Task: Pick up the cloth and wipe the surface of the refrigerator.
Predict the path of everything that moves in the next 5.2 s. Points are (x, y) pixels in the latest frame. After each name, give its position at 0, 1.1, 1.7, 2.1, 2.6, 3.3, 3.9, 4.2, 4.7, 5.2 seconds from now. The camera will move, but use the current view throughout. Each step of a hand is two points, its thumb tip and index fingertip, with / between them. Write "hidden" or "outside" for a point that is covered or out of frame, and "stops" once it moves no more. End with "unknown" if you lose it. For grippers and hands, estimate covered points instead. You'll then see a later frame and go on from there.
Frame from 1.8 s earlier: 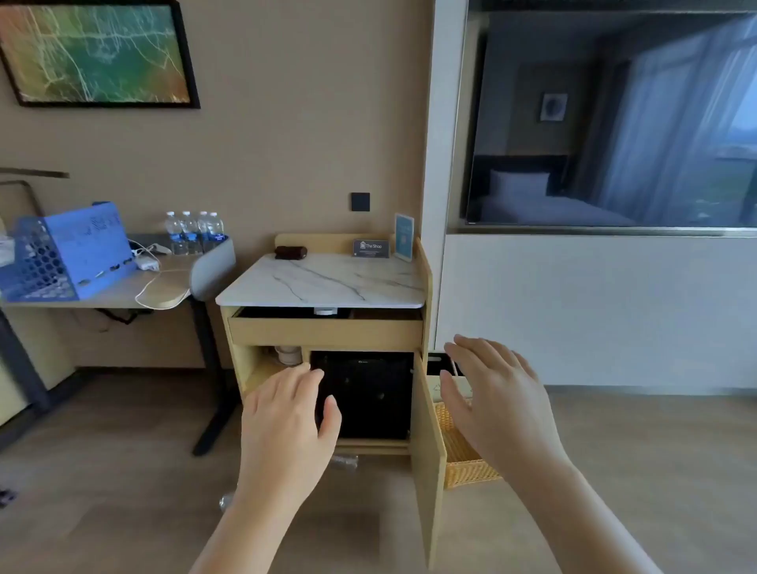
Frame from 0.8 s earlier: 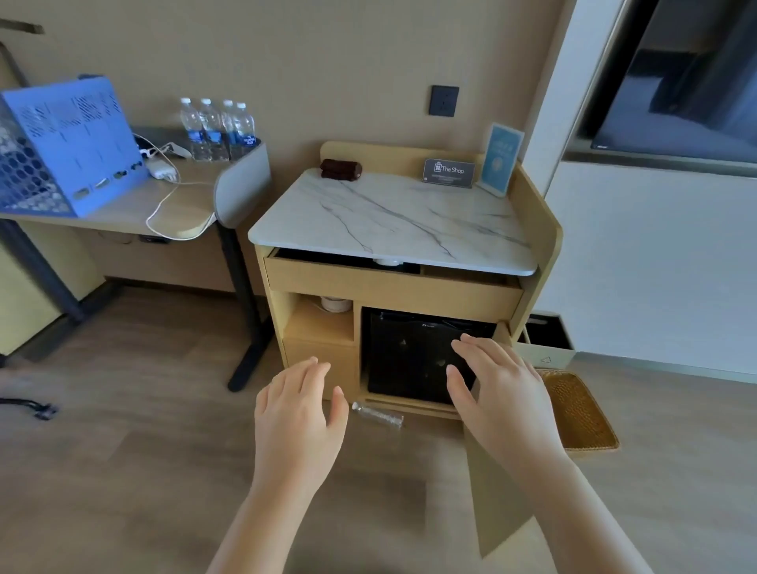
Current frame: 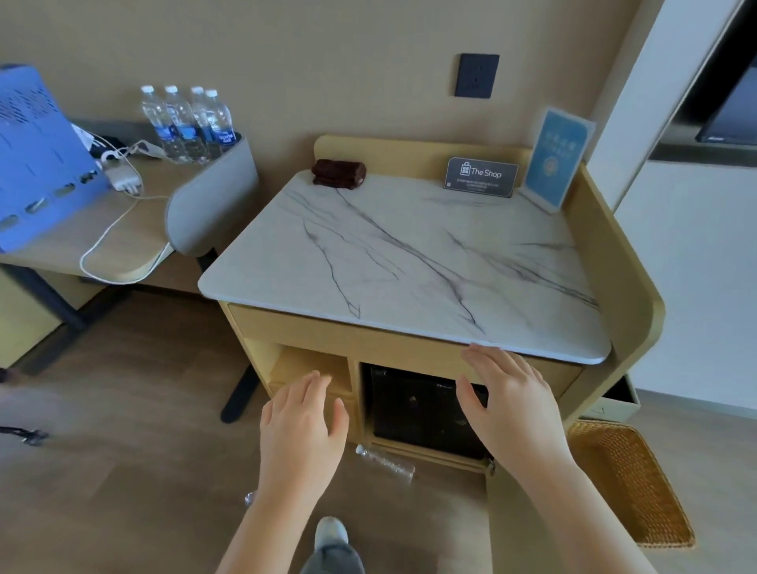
dark brown cloth: (338, 174) (338, 174) (338, 174) (338, 174) (338, 174) (335, 169) (322, 180) (324, 191) (386, 206) (428, 247)
left hand: (335, 414)/(328, 389) (295, 275)/(289, 263) (272, 217)/(268, 217) (290, 198)/(287, 198) (293, 205)/(291, 205) (294, 214)/(291, 205) (288, 206)/(289, 201) (293, 209)/(294, 204) (345, 221)/(347, 217) (370, 265)/(372, 250)
right hand: (464, 379)/(466, 360) (358, 236)/(361, 229) (332, 202)/(333, 192) (325, 180)/(327, 171) (326, 189)/(330, 172) (336, 180)/(334, 172) (329, 178)/(325, 168) (333, 186)/(328, 176) (399, 202)/(394, 185) (443, 243)/(440, 225)

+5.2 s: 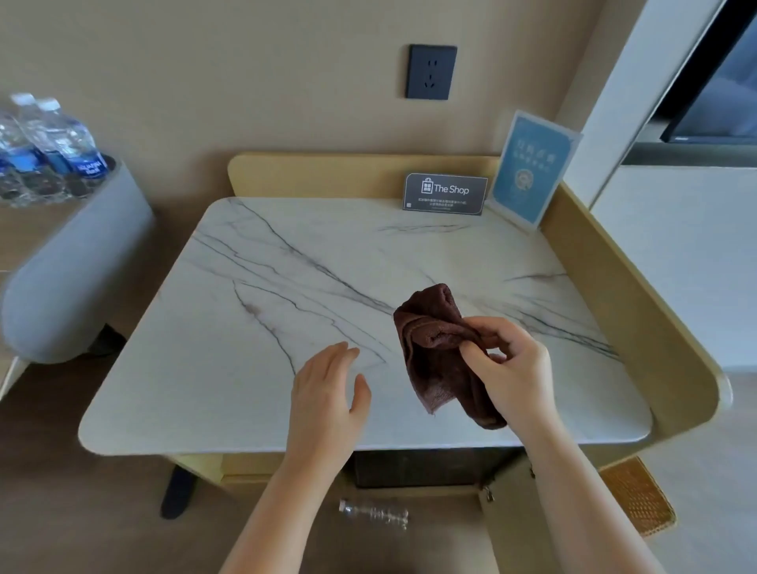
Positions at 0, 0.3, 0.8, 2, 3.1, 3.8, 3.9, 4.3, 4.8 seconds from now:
dark brown cloth: (444, 354) (428, 422) (438, 519) (380, 482) (381, 488) (377, 497) (378, 497) (388, 499) (432, 487)
left hand: (357, 380)/(355, 354) (322, 442)/(322, 413) (325, 533)/(324, 503) (337, 465)/(326, 450) (362, 489)/(359, 484) (366, 492)/(361, 487) (360, 489)/(362, 487) (364, 503)/(375, 484) (354, 487)/(336, 479)
right hand: (465, 346)/(459, 323) (452, 413)/(447, 390) (463, 511)/(459, 490) (389, 479)/(389, 474) (392, 490)/(395, 487) (365, 514)/(372, 496) (367, 511)/(374, 495) (379, 499)/(391, 497) (425, 487)/(440, 492)

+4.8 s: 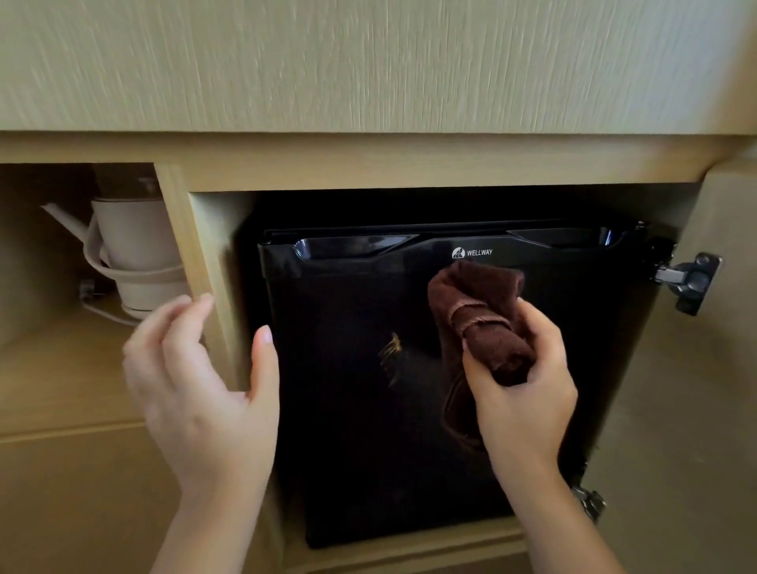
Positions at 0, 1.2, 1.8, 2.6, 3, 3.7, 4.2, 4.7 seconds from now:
dark brown cloth: (477, 337) (438, 347) (432, 367) (288, 447) (380, 428) (431, 420) (432, 423) (454, 424)
left hand: (259, 330)/(204, 299) (243, 349)/(193, 299) (242, 358)/(196, 302) (240, 372)/(202, 309) (305, 376)/(277, 313) (406, 382)/(392, 374) (419, 371)/(404, 368) (440, 372)/(425, 373)
right hand: (459, 342)/(505, 294) (452, 354)/(458, 320) (448, 368)/(446, 332) (292, 437)/(288, 406) (373, 417)/(375, 384) (432, 433)/(468, 346) (405, 463)/(436, 358) (433, 433)/(450, 363)

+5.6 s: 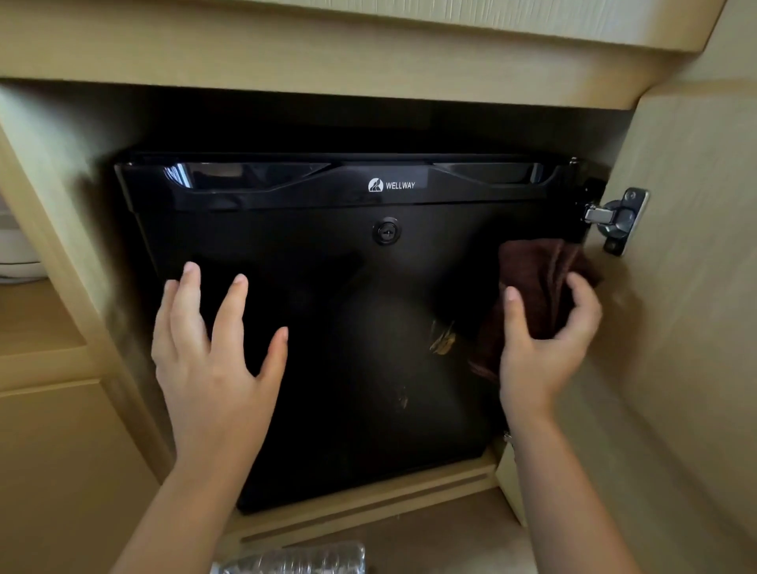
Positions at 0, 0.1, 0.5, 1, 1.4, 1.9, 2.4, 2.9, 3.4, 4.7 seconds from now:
dark brown cloth: (532, 302) (501, 311) (385, 353) (468, 353) (413, 369) (390, 405) (450, 408) (347, 456) (395, 427) (323, 356)
left hand: (277, 327)/(235, 281) (283, 333)/(233, 281) (287, 334)/(232, 280) (301, 349)/(233, 282) (290, 352)/(230, 285) (284, 362)/(237, 289) (283, 361)/(236, 288) (278, 364)/(240, 291) (279, 340)/(236, 288) (206, 326)/(143, 251)
right hand: (515, 291)/(565, 271) (482, 303)/(525, 284) (368, 367)/(382, 340) (448, 349)/(474, 329) (401, 376)/(420, 347) (374, 407)/(396, 380) (437, 399)/(463, 378) (332, 449)/(351, 420) (382, 411)/(401, 375) (315, 335)/(318, 279)

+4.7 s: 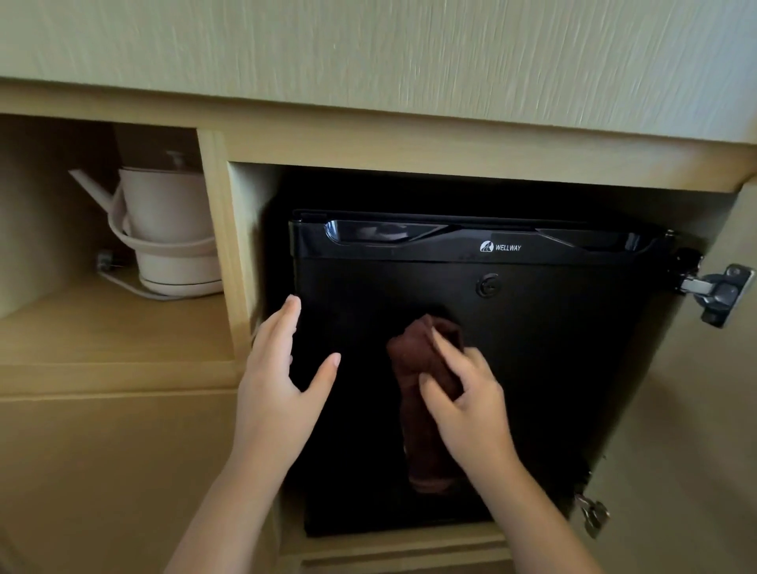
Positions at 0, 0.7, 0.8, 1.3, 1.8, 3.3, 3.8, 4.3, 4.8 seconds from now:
dark brown cloth: (426, 393) (372, 404) (365, 343) (334, 358) (341, 360) (459, 382) (589, 348) (555, 337) (488, 376)
left hand: (335, 356)/(299, 289) (284, 340)/(282, 297) (251, 340)/(253, 299) (248, 343)/(227, 296) (231, 339)/(224, 296) (340, 349)/(266, 309) (363, 334)/(303, 294) (381, 339)/(313, 292) (372, 337)/(310, 288)
right hand: (418, 373)/(425, 323) (366, 379)/(369, 328) (360, 321)/(365, 266) (328, 330)/(335, 280) (332, 329)/(342, 281) (451, 351)/(460, 306) (590, 313)/(608, 289) (561, 298)/(573, 270) (485, 346)/(496, 302)

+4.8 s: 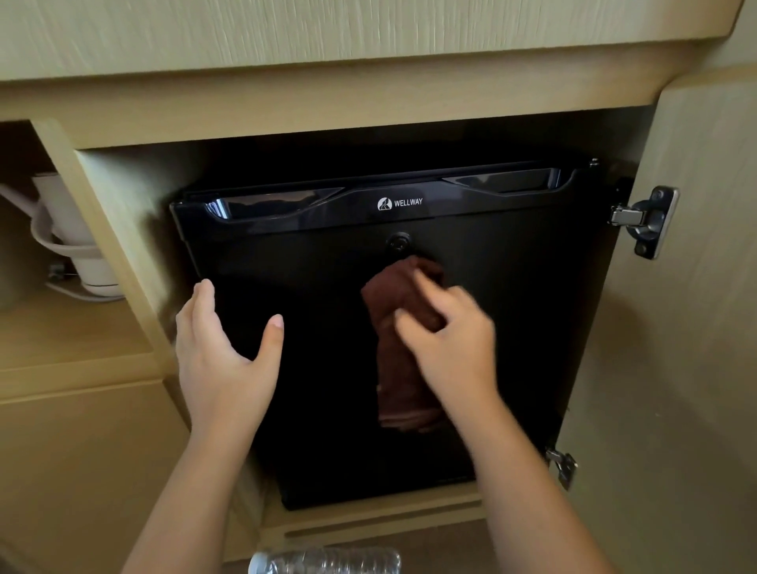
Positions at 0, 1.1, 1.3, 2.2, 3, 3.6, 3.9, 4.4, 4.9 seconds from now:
dark brown cloth: (402, 340) (546, 285) (472, 301) (467, 371) (465, 360) (380, 360) (323, 428) (318, 466) (370, 392)
left hand: (277, 314)/(207, 273) (318, 310)/(246, 265) (319, 307)/(247, 267) (289, 324)/(243, 272) (286, 399)/(232, 359) (277, 401)/(236, 358) (262, 404)/(234, 355) (253, 409)/(228, 352) (291, 412)/(231, 351)
right hand: (394, 310)/(408, 263) (546, 245)/(565, 219) (462, 269)/(477, 225) (463, 345)/(481, 305) (465, 337)/(483, 301) (374, 337)/(386, 296) (310, 421)/(310, 378) (308, 466)/(302, 428) (361, 382)/(371, 338)

